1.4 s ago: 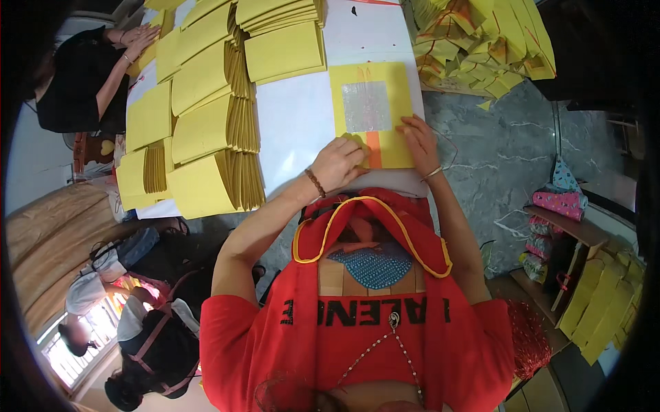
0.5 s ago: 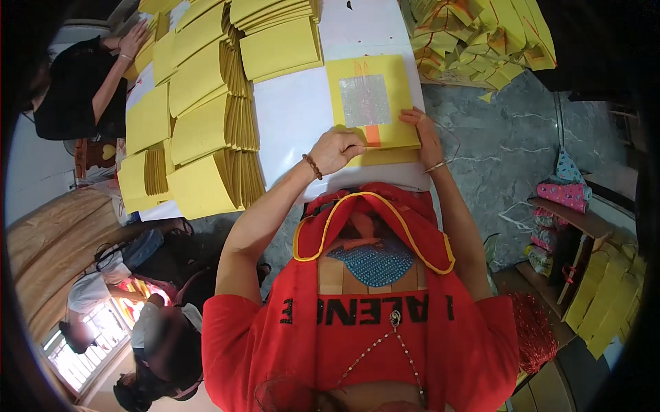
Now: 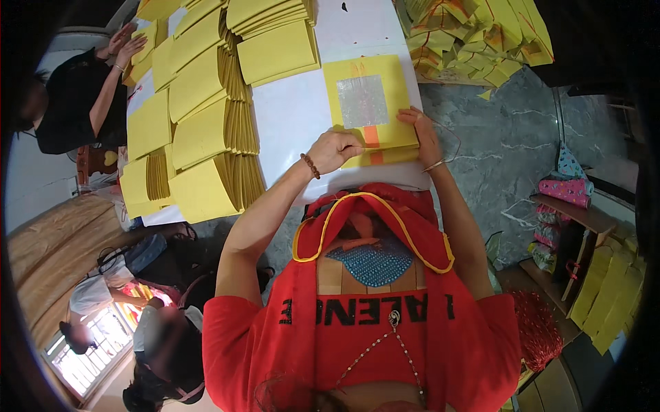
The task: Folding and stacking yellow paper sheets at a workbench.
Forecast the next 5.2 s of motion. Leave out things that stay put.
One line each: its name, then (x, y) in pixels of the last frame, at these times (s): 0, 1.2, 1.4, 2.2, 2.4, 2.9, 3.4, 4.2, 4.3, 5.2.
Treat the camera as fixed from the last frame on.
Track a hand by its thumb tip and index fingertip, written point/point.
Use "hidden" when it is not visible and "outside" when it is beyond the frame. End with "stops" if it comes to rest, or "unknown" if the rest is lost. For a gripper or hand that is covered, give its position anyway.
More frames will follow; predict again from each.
yellow paper sheets with silver foil square: (367, 106) (366, 104) (368, 110) (371, 124) stops
left hand: (361, 151)/(356, 150) (340, 140)/(350, 120) (335, 140)/(351, 128) (340, 136)/(337, 130) (341, 134)/(336, 131) (335, 130)/(329, 130) (334, 129)/(325, 115) (383, 162)/(386, 132) (383, 163)/(386, 136) (362, 151)/(353, 117)
right hand: (419, 119)/(400, 117) (399, 137)/(403, 116) (406, 140)/(403, 125) (395, 133)/(401, 111) (396, 133)/(401, 111) (393, 126)/(398, 112) (392, 125)/(397, 110) (391, 124)/(397, 107) (371, 124)/(374, 102) (356, 131)/(355, 108)

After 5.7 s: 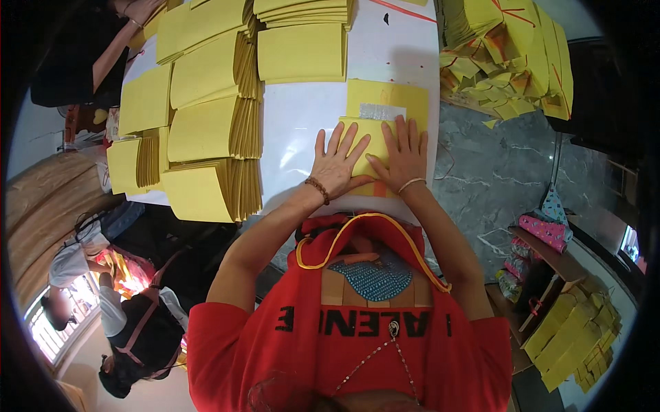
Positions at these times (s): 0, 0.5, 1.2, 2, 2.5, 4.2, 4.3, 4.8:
yellow paper sheets with silver foil square: (378, 150) (377, 151) (379, 150) (380, 145) (298, 50) (306, 54) stops
yellow paper sheets with silver foil square: (387, 102) (387, 102) (387, 102) (387, 102) (387, 102) (387, 102) (383, 137) (387, 138)
left hand: (369, 181)/(366, 139) (369, 177)/(364, 137) (366, 178)/(377, 149) (380, 163)/(396, 142) (290, 62)/(310, 37) (372, 176)/(385, 157) (369, 195)/(381, 177) (370, 179)/(368, 175)

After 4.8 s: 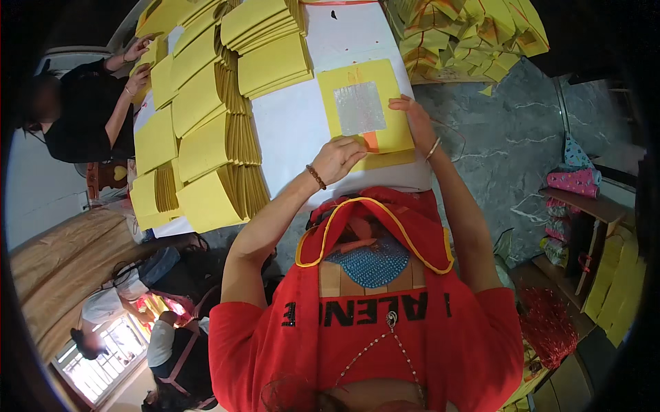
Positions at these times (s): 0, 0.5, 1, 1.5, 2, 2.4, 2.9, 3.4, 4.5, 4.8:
yellow paper sheets with silver foil square: (365, 111) (364, 110) (363, 111) (362, 110) (361, 111) (362, 111) (361, 111) (363, 114) (365, 108) (363, 130)
left hand: (363, 155)/(361, 153) (360, 154)/(360, 150) (357, 152)/(366, 144) (363, 157)/(360, 153) (361, 147)/(359, 147) (361, 146)/(359, 147) (360, 144)/(359, 147) (363, 147)/(361, 151) (339, 135)/(342, 117) (336, 158)/(344, 142)
right hand: (401, 110)/(392, 108) (421, 134)/(419, 125) (404, 134)/(404, 123) (399, 117)/(394, 113) (410, 119)/(404, 113) (409, 122)/(404, 114) (402, 134)/(407, 106) (388, 141)/(393, 104) (398, 130)/(398, 119) (399, 155)/(398, 146)

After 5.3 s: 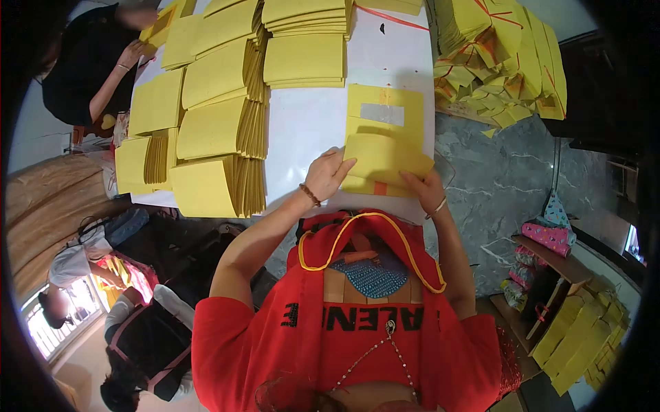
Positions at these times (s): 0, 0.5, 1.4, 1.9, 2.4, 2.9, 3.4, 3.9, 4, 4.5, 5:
yellow paper sheets with silver foil square: (386, 160) (384, 151) (384, 150) (383, 148) (382, 147) (384, 149) (385, 148) (383, 149) (383, 150) (307, 56) (302, 57)
left hand: (355, 165)/(354, 162) (353, 150)/(345, 145) (383, 183)/(394, 158) (384, 192)/(394, 164) (369, 174)/(379, 143) (361, 171)/(364, 139) (369, 182)/(374, 147) (378, 175)/(390, 153) (386, 174)/(397, 152) (300, 66)/(308, 46) (304, 74)/(308, 53)
right hand: (403, 175)/(403, 163) (405, 164)/(408, 150) (405, 158)/(410, 146) (403, 154)/(416, 133) (364, 172)/(374, 141) (358, 172)/(363, 144) (384, 163)/(402, 133) (400, 150)/(410, 128) (407, 148)/(416, 127) (410, 158)/(423, 138) (401, 160)/(415, 140)

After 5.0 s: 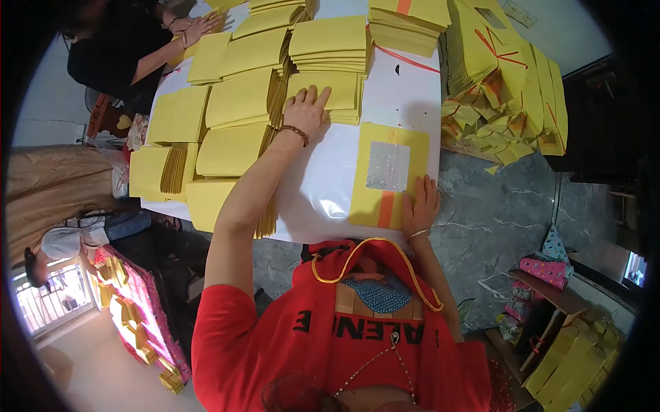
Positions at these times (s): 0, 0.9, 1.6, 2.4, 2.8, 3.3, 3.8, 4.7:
yellow paper sheets with silver foil square: (389, 174) (389, 174) (389, 172) (389, 169) (388, 169) (388, 170) (389, 169) (392, 194)
left hand: (322, 108)/(328, 88) (365, 200)/(375, 178) (366, 192)/(362, 191) (360, 210)/(370, 203) (368, 213)/(375, 206) (362, 189)/(361, 190) (369, 206)/(373, 199) (367, 174)/(366, 140)
right hand: (406, 196)/(420, 178) (430, 193)/(435, 180) (430, 183)/(423, 175) (420, 197)/(425, 181) (428, 189)/(423, 181) (423, 194)/(424, 181) (415, 194)/(420, 178) (433, 221)/(438, 190)

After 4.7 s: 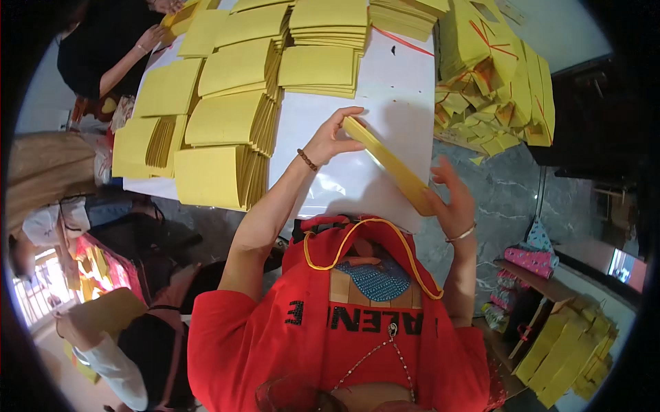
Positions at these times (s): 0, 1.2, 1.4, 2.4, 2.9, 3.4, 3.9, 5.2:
yellow paper sheets with silver foil square: (388, 165) (398, 159) (392, 158) (397, 155) (380, 167) (381, 158) stops
left hand: (363, 144)/(362, 112) (358, 146)/(359, 136) (357, 133)/(360, 116) (360, 179)/(378, 163) (344, 189)/(349, 180) (351, 159)/(346, 154) (351, 155)/(344, 148) (390, 183)/(398, 157)
right hand: (431, 191)/(436, 159) (427, 177)/(441, 165) (438, 173)/(443, 158) (418, 182)/(414, 176) (409, 202)/(406, 190) (404, 174)/(405, 177) (404, 170)/(407, 174) (405, 167)/(411, 167)

